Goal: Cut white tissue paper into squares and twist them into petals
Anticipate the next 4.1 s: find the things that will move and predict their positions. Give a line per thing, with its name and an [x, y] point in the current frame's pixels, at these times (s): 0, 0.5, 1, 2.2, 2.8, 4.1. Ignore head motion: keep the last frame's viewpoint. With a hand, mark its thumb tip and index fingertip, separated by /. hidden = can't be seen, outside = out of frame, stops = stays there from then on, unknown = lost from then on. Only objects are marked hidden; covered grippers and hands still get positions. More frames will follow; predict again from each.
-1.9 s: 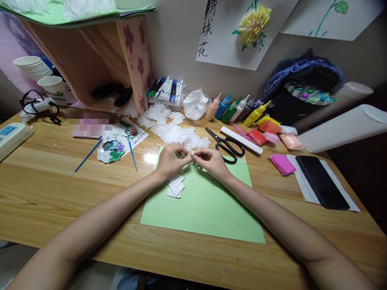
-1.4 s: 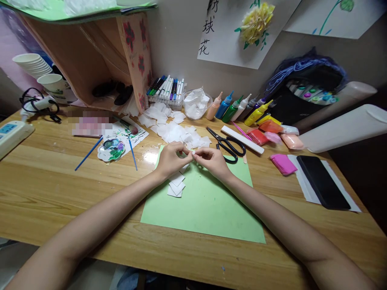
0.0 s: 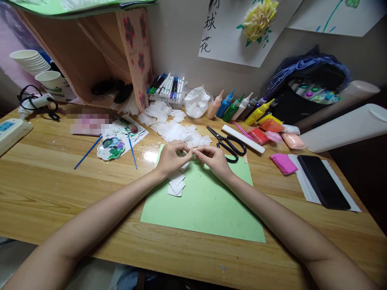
white tissue square: [193, 151] [194, 151] [194, 151] [194, 152] [201, 143] hidden
white tissue square: [185, 167] [185, 167] [185, 167] [185, 167] [185, 167] [188, 151]
left hand: [193, 151]/[193, 155] [194, 151]/[194, 155] [193, 154]/[192, 156] [191, 151]/[189, 153] [179, 142]/[178, 146] [174, 142]/[179, 141]
right hand: [194, 152]/[194, 155] [194, 152]/[194, 155] [194, 154]/[195, 157] [195, 150]/[198, 157] [203, 143]/[205, 153] [193, 156]/[193, 158]

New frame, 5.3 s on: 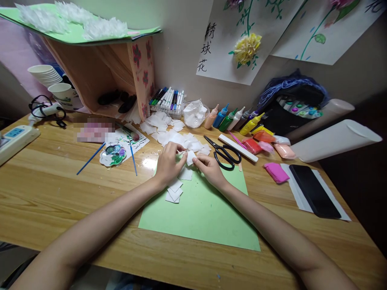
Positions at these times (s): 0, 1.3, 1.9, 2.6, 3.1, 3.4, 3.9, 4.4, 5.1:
white tissue square: [190, 158] [190, 161] [192, 156] [189, 154] [191, 155] [196, 152] [190, 158] [191, 157] [192, 160]
left hand: [187, 154]/[185, 154] [192, 161]/[191, 161] [192, 159]/[193, 157] [181, 149]/[181, 153] [189, 154]/[187, 157] [175, 145]/[175, 150] [185, 153]/[182, 159] [185, 156]/[185, 155] [191, 161]/[190, 161]
right hand: [192, 159]/[194, 168] [192, 162]/[190, 167] [194, 159]/[191, 160] [196, 156]/[197, 162] [195, 157]/[198, 166] [199, 152]/[199, 160] [191, 161]/[191, 164] [194, 157]/[196, 169] [195, 157]/[196, 170]

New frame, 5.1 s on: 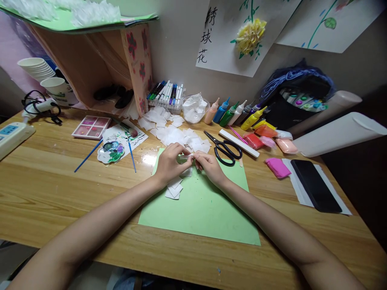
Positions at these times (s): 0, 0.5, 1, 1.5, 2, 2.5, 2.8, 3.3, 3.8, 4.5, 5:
right hand: [194, 153]/[195, 166] [192, 158]/[188, 163] [192, 157]/[190, 164] [192, 157]/[190, 160] [192, 156]/[192, 158] stops

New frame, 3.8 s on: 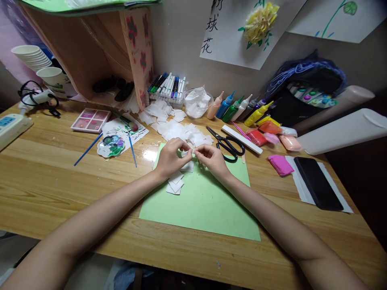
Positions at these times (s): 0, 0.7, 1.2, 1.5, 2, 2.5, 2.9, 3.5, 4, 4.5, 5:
left hand: [190, 151]/[189, 153] [190, 151]/[189, 153] [191, 151]/[189, 153] [190, 151]/[189, 153] [191, 151]/[189, 153] [190, 151]/[189, 153] [190, 151]/[190, 152] [191, 148]/[190, 151] [184, 141]/[184, 145] [191, 148]/[191, 149] [180, 137]/[179, 139]
right hand: [193, 152]/[195, 154] [194, 152]/[195, 154] [194, 152]/[195, 154] [193, 153]/[195, 154] [193, 153]/[195, 155] [193, 153]/[195, 154] [194, 154]/[196, 155] [195, 151]/[197, 153] [196, 149]/[199, 151] [195, 148]/[198, 157] [198, 145]/[200, 154]

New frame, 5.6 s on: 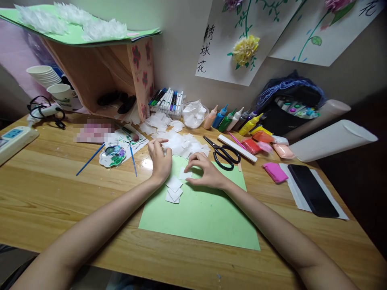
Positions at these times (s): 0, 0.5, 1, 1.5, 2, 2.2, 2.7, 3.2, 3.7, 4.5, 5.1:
white tissue square: [186, 174] [187, 167] [189, 156] [188, 154] [189, 154] [189, 155] [189, 154] [188, 154] [192, 157] stops
left hand: [166, 150]/[168, 143] [176, 151]/[179, 152] [191, 158]/[189, 154] [189, 155]/[184, 159] [191, 157]/[186, 161] [191, 157]/[184, 161] [191, 156]/[184, 161] [189, 156]/[185, 153] [192, 160]/[191, 159] [190, 159]/[191, 163] [191, 157]/[189, 158]
right hand: [188, 177]/[186, 171] [191, 167]/[192, 168] [196, 157]/[193, 166] [196, 157]/[195, 158] [196, 158]/[195, 159] [197, 157]/[196, 160] [196, 158]/[194, 161] [194, 159]/[194, 159] [195, 158]/[191, 159] [194, 159]/[193, 159] [194, 159]/[195, 161]

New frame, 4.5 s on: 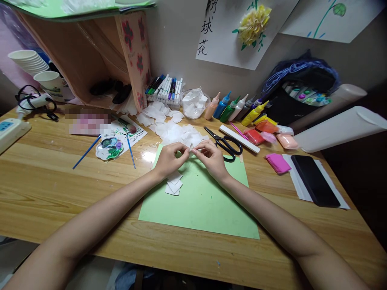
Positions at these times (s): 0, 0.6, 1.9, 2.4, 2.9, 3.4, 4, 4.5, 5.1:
left hand: [189, 150]/[190, 155] [190, 149]/[189, 150] [191, 147]/[185, 150] [190, 150]/[189, 159] [189, 150]/[187, 159] [190, 150]/[189, 159] [184, 143]/[184, 154] [189, 148]/[188, 160] [189, 151]/[183, 158]
right hand: [193, 150]/[193, 150] [193, 151]/[195, 153] [197, 149]/[197, 152] [200, 148]/[200, 151] [198, 146]/[199, 149] [200, 144]/[203, 152] [205, 140]/[203, 144] [192, 154]/[193, 145] [193, 155]/[185, 153]

